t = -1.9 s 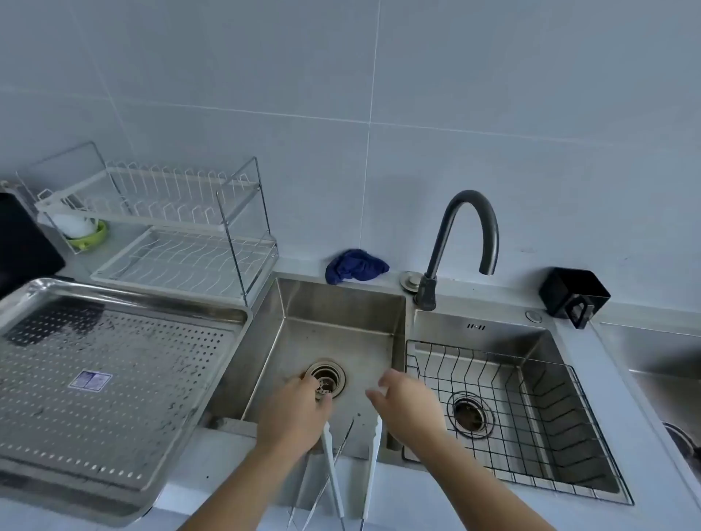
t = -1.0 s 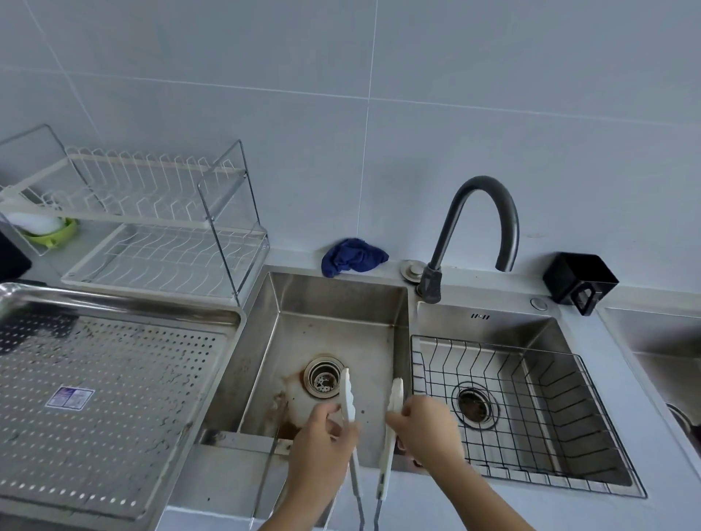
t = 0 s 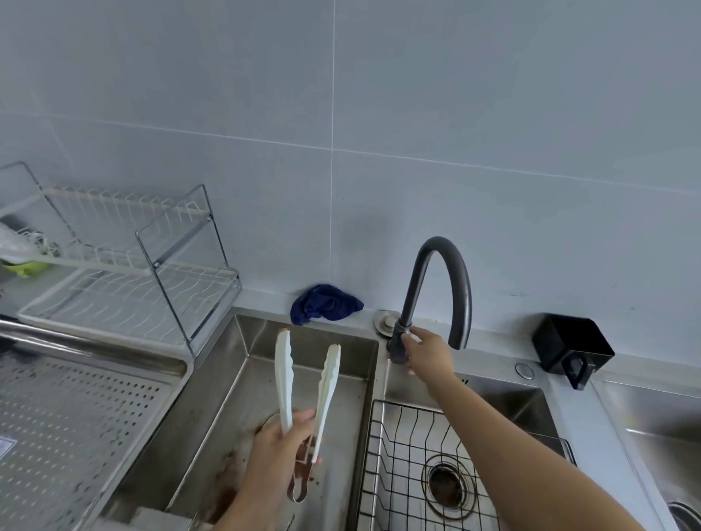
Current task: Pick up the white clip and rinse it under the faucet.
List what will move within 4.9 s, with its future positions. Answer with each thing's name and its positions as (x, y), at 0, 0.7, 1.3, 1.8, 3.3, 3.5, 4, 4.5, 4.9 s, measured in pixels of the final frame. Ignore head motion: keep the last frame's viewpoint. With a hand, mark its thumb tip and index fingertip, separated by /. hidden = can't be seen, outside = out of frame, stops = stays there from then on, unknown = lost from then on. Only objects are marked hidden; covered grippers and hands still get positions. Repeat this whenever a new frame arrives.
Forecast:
white plastic tongs: (303, 414) (300, 421) (306, 419) (332, 427) (385, 439) (386, 434) (384, 428) (384, 418) (390, 414)
left hand: (316, 421)/(320, 420) (308, 431)/(319, 422) (313, 428)/(325, 421) (339, 445)/(348, 435) (379, 458)/(369, 477) (383, 450)/(378, 470) (378, 437)/(370, 463) (381, 425)/(375, 447) (384, 432)/(382, 439)
right hand: (408, 335)/(407, 330) (404, 343)/(394, 348) (404, 348)/(394, 354) (411, 375)/(399, 376) (421, 413)/(409, 415) (423, 404)/(413, 417) (424, 399)/(414, 411) (407, 412)/(406, 401) (409, 409)/(407, 393)

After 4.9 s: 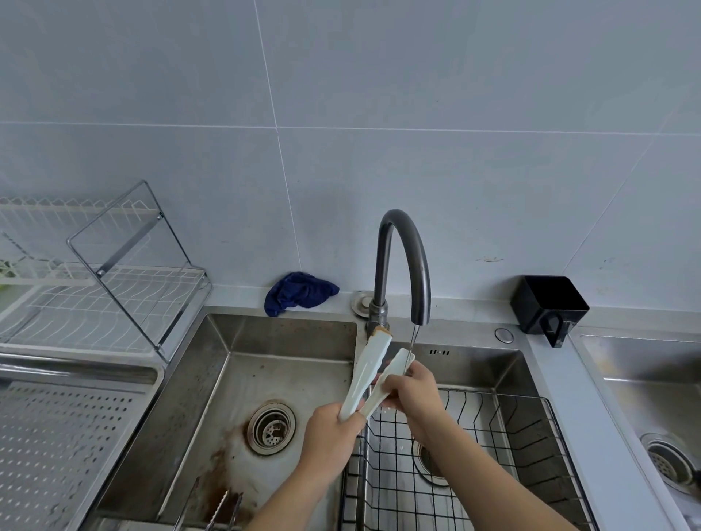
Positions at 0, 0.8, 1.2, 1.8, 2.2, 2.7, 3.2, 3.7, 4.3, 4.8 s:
white plastic tongs: (366, 396) (364, 406) (362, 399) (358, 409) (362, 394) (380, 386) (374, 374) (373, 393) (388, 398) (382, 400)
left hand: (361, 415)/(360, 422) (363, 413)/(361, 434) (358, 408)/(349, 429) (358, 412)/(363, 425) (368, 388)/(377, 404) (399, 390)/(394, 393) (383, 382)/(380, 394) (362, 391)/(373, 409) (381, 397)/(389, 393) (389, 410)/(391, 429)
right hand: (386, 388)/(385, 373) (407, 361)/(399, 373) (407, 356)/(394, 367) (398, 349)/(408, 380) (377, 378)/(375, 378) (392, 364)/(396, 368) (374, 365)/(380, 370) (389, 376)/(385, 376) (419, 338)/(400, 350) (397, 348)/(387, 347)

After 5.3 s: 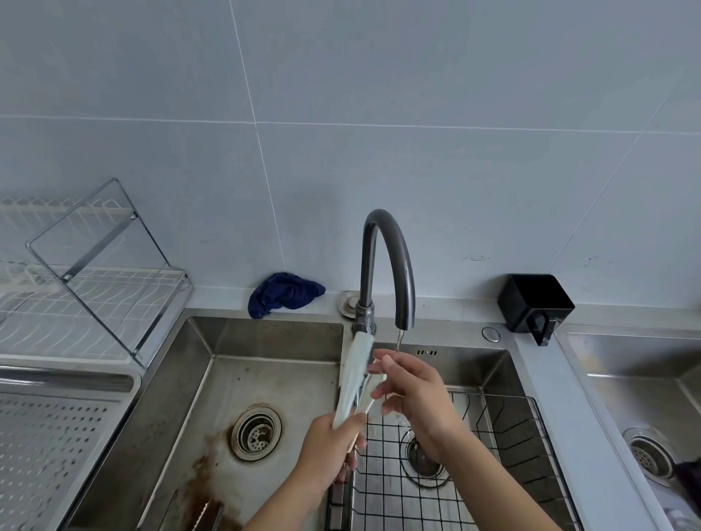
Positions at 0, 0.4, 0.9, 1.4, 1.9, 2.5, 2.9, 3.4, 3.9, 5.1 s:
white plastic tongs: (356, 400) (360, 398) (342, 408) (339, 400) (339, 403) (344, 409) (362, 410) (372, 397) (358, 377) (383, 378)
left hand: (364, 417)/(363, 432) (361, 419)/(368, 425) (329, 430)/(324, 437) (326, 421)/(321, 430) (328, 422)/(321, 432) (351, 421)/(352, 427) (374, 433)/(373, 432) (371, 401)/(376, 409) (363, 396)/(363, 387) (392, 399)/(391, 397)
right hand: (391, 363)/(381, 367) (386, 378)/(383, 374) (387, 375)/(378, 385) (385, 375)/(371, 377) (388, 367)/(371, 376) (392, 350)/(379, 366) (385, 346)/(389, 378) (429, 330)/(403, 365) (391, 338)/(367, 344) (399, 337)/(394, 348)

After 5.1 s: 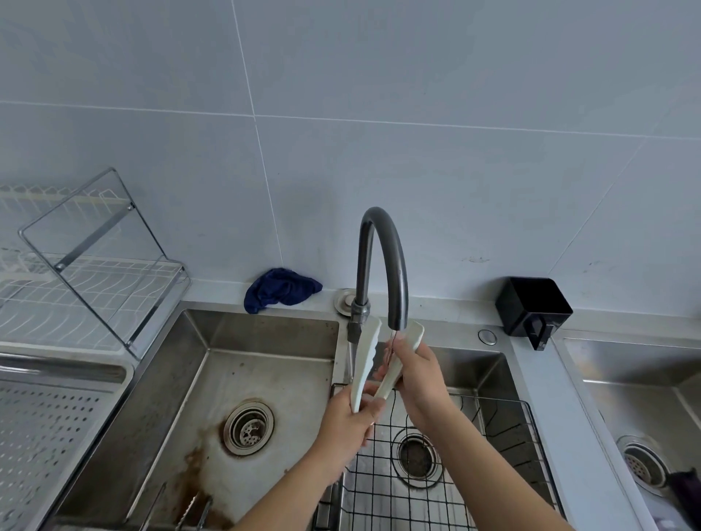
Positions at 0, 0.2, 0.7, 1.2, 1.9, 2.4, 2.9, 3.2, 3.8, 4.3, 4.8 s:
white plastic tongs: (375, 378) (382, 368) (394, 374) (391, 374) (370, 377) (357, 380) (372, 366) (398, 363) (359, 363) (376, 383) (391, 401)
left hand: (384, 399)/(382, 397) (386, 373)/(383, 404) (390, 365)/(397, 387) (386, 351)/(406, 388) (364, 358)/(377, 388) (347, 364)/(364, 394) (380, 366)/(374, 380) (404, 356)/(402, 376) (354, 354)/(365, 362) (361, 360)/(385, 397) (353, 448)/(355, 447)
right hand: (393, 337)/(387, 348) (383, 351)/(377, 344) (395, 333)/(391, 327) (384, 327)/(390, 329) (380, 332)/(385, 327) (385, 336)/(377, 343) (389, 330)/(385, 326) (405, 306)/(404, 314) (360, 308)/(370, 313) (364, 315)/(382, 316) (345, 363)/(381, 334)

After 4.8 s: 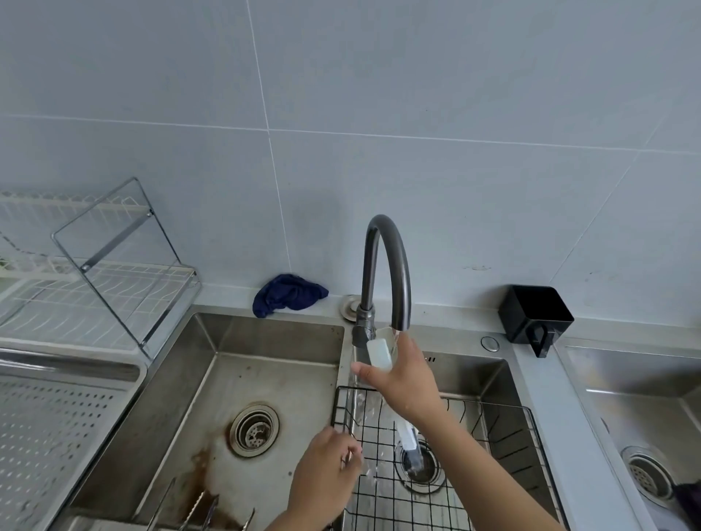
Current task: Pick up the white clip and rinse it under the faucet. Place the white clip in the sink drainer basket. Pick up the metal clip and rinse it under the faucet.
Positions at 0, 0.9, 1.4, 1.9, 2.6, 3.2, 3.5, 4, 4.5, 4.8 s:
white plastic tongs: (394, 400) (467, 485) (473, 497) (460, 482) stops
metal tongs: (228, 520) (228, 520) (228, 520) (228, 520) outside (287, 521) (331, 480) (362, 446) (357, 431) (362, 415)
left hand: (357, 448)/(359, 447) (362, 509)/(361, 463) (362, 501)/(362, 455) (331, 504)/(326, 462) outside (288, 488)/(291, 493) (334, 451)/(333, 455) (368, 432)/(366, 439) (361, 425)/(365, 427) (362, 408)/(364, 410)
right hand: (350, 363)/(385, 336) (406, 475)/(454, 417) (409, 490)/(448, 422) (386, 490)/(390, 479) (371, 499)/(373, 491) (378, 501)/(375, 500) (381, 486)/(379, 490) (379, 395)/(368, 399) (381, 383)/(375, 394) (383, 372)/(381, 377)

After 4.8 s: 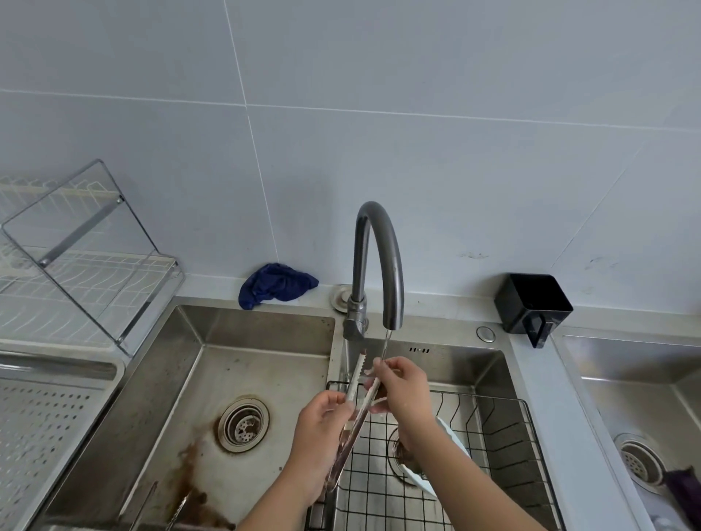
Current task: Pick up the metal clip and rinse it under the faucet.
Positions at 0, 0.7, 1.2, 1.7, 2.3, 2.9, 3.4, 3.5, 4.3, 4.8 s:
metal tongs: (350, 422) (357, 407) (357, 406) (358, 418) (362, 398) (354, 408) (342, 411) (341, 411) (349, 415) (352, 421)
left hand: (352, 406)/(355, 409) (353, 395)/(360, 405) (352, 391)/(360, 401) (345, 400)/(363, 410) (367, 387)/(383, 397) (361, 412)/(367, 420) (353, 411)/(357, 416) (352, 410)/(356, 414) (345, 404)/(355, 425) (349, 396)/(366, 434)
right hand: (375, 367)/(372, 372) (365, 391)/(366, 383) (367, 377)/(372, 383) (385, 354)/(377, 359) (361, 399)/(357, 405) (383, 368)/(371, 372) (375, 366)/(366, 380) (371, 371)/(363, 380) (380, 349)/(368, 368) (370, 356)/(365, 363)

